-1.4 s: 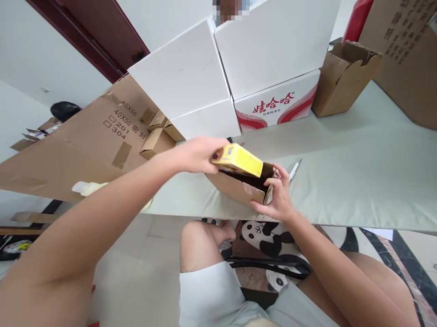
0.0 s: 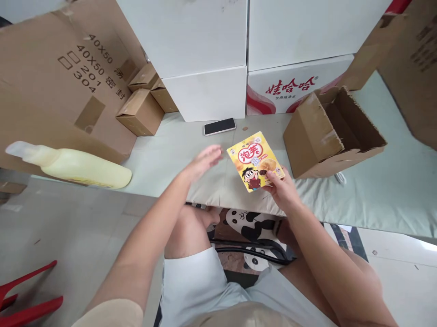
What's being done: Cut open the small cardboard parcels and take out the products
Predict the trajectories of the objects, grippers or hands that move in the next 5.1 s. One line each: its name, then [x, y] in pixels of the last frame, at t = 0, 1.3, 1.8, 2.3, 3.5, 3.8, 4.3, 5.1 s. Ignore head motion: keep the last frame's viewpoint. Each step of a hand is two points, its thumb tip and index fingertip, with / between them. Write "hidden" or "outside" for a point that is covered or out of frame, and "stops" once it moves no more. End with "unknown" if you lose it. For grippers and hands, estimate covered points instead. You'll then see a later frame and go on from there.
small brown cardboard parcel: [329, 134] [329, 134] [329, 134] [329, 134] [400, 110] [372, 103] [355, 73] [329, 90]
yellow cream puff snack box: [255, 162] outside [387, 95] [338, 92] [338, 92] [338, 92] hidden hidden
left hand: [226, 150]/[226, 150] [222, 167]/[222, 160] [224, 174]/[221, 162] [224, 174]/[221, 163] [227, 175]/[223, 162] [227, 175]/[223, 162] [225, 175]/[222, 163] [160, 134]/[165, 140]
right hand: [266, 169]/[270, 167] outside unknown

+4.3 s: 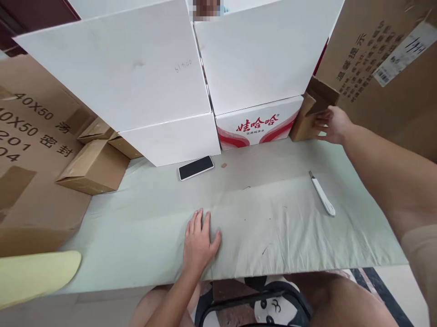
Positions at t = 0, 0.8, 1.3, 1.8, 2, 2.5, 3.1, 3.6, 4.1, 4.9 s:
small brown cardboard parcel: [94, 167] [94, 167] [100, 171] [127, 209] [171, 223] [217, 216] [224, 223] stops
white utility knife: [322, 193] [322, 193] [322, 193] [322, 193] [322, 193] [296, 188] [286, 215] [276, 233] [274, 222] [295, 209]
left hand: [214, 230]/[208, 214] [125, 195]/[132, 200] [103, 180]/[75, 178] [117, 240]/[84, 234] [150, 271]/[128, 244] [180, 238]/[176, 221] [184, 244]/[180, 225] stops
right hand: [327, 109]/[320, 118] [247, 224]/[249, 216] [246, 225]/[249, 220] [261, 219]/[260, 215] [297, 208]/[299, 200] [301, 200]/[299, 191] [286, 219]/[277, 208] [255, 234]/[257, 229] [247, 216]/[251, 221] [268, 207]/[268, 216]

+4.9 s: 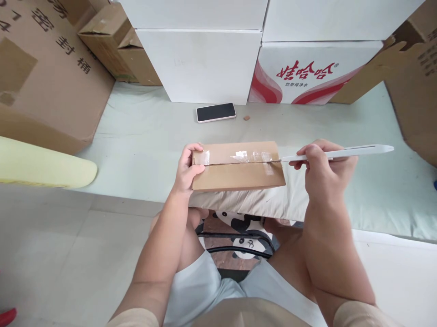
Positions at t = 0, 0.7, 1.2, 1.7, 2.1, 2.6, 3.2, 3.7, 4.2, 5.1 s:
small brown cardboard parcel: [238, 165] [246, 165] [251, 172] [248, 173] [252, 173] [259, 169] [262, 164] [264, 159] [353, 125] [346, 122]
white utility knife: [335, 153] [314, 168] [357, 179] stops
yellow box with blue lettering: hidden [254, 161] [254, 161] [258, 175] [261, 175] [270, 168] [274, 159] [277, 113] [219, 197] [266, 121]
left hand: [203, 168]/[199, 153] [211, 149]/[206, 136] [217, 171]/[214, 162] [230, 182]/[230, 177] [237, 180]/[224, 173] [254, 158]/[244, 155] [264, 163]/[250, 140] [275, 102]/[259, 47] [194, 184]/[193, 170] [255, 118]/[247, 105]
right hand: [303, 150]/[300, 158] [306, 174]/[302, 162] [286, 167]/[282, 164] [274, 183]/[263, 177] [287, 182]/[277, 178] [269, 192]/[296, 177] [266, 189]/[294, 175] [264, 182]/[293, 165] [326, 149]/[390, 137] [272, 129]/[274, 113]

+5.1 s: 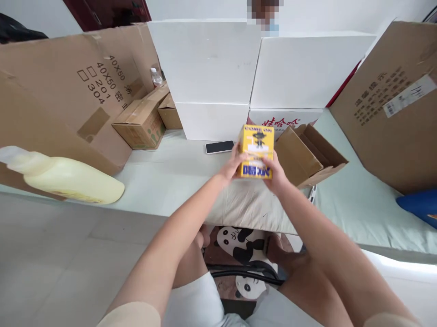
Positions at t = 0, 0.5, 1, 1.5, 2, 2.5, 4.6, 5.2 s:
yellow box with blue lettering: [257, 152] [254, 126] [432, 211] [352, 160] [335, 139] [322, 126] hidden hidden
left hand: [249, 150]/[244, 142] [241, 122]/[247, 130] [247, 189]/[247, 185] [247, 194]/[246, 185] [246, 196]/[245, 187] [245, 195]/[245, 187] [221, 173]/[221, 167] [152, 134]/[134, 122]
right hand: [260, 157]/[262, 147] [258, 126]/[259, 123] outside/[425, 202] [358, 162]/[362, 165] [341, 142]/[338, 144] [334, 138]/[329, 138] [282, 185]/[283, 180] [270, 196]/[273, 193]

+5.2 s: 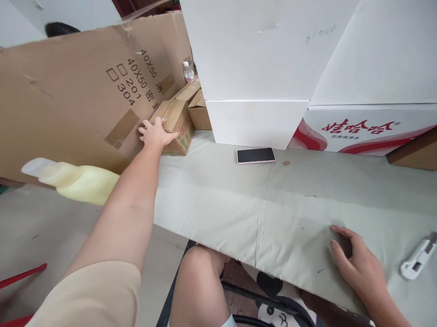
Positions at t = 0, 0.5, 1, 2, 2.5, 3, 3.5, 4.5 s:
white utility knife: [419, 256] [419, 256] [429, 261] outside [419, 293] outside [395, 237] outside
cardboard parcel with green print: [173, 126] [197, 178] [270, 200] [327, 237] [328, 238] [327, 233] [328, 233] [337, 265]
left hand: [179, 137]/[162, 123] [188, 204]/[172, 182] [235, 203]/[227, 182] [280, 232]/[268, 202] [280, 231]/[267, 201] [278, 227]/[262, 196] [275, 219]/[259, 190] [271, 240]/[286, 229]
right hand: [332, 240]/[332, 231] [384, 243]/[382, 231] [414, 259]/[422, 240] [350, 254]/[346, 253] [332, 244]/[327, 245] outside [399, 242]/[391, 226] [406, 316]/[349, 253]

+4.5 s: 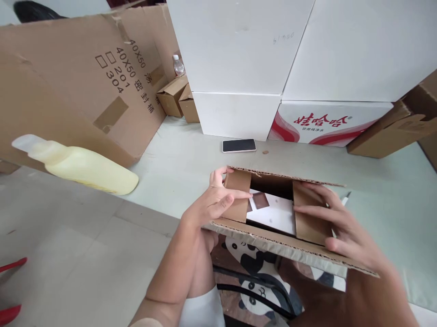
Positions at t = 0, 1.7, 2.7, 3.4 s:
cardboard parcel with green print: [280, 213] [411, 224] stops
white Super Meal box: [271, 212] [122, 144] [236, 245] [261, 142]
left hand: [231, 196]/[251, 197] [166, 238]/[118, 153] [216, 238]/[224, 206] [245, 150]/[243, 144]
right hand: [318, 240]/[294, 210] [401, 263]/[360, 224] [317, 261]/[325, 218] [275, 155]/[275, 152]

